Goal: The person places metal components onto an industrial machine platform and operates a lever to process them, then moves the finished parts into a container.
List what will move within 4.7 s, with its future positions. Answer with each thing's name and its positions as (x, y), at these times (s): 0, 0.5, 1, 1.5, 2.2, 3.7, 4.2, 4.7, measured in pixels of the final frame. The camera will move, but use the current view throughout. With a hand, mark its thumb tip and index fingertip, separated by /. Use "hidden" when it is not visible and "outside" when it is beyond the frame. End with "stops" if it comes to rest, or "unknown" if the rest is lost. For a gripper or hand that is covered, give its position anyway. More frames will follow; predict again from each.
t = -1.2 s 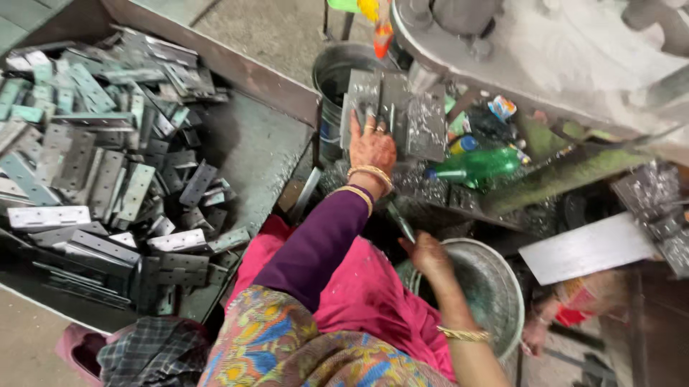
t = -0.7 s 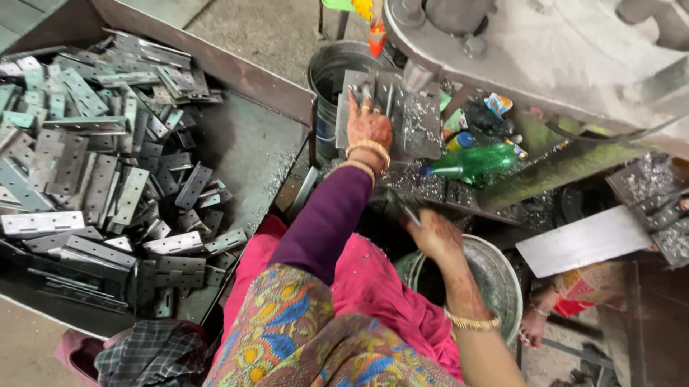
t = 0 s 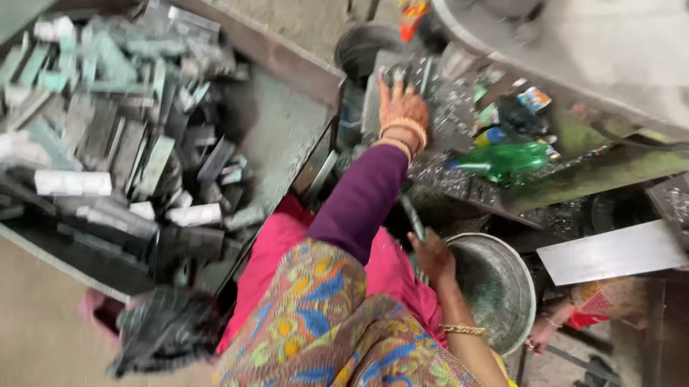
metal lever handle: (412, 215) (418, 197) (427, 189) (423, 192) (420, 210) (435, 195) (421, 195) (423, 208)
steel butt hinge: hidden (220, 148) (362, 105) (396, 121) (413, 94) (414, 147) (411, 130) (418, 105)
left hand: (411, 112)/(407, 101) (246, 173)/(236, 158) (358, 127)/(367, 112) (406, 144)/(401, 131) (416, 127)/(411, 121) (416, 155)/(430, 141) (411, 155)/(408, 140) (415, 134)/(412, 126)
right hand: (408, 236)/(419, 238) (432, 189)/(448, 182) (439, 190)/(456, 182) (420, 196)/(440, 186) (419, 226)/(434, 230) (434, 193)/(454, 186) (420, 207)/(438, 204) (420, 226)/(435, 231)

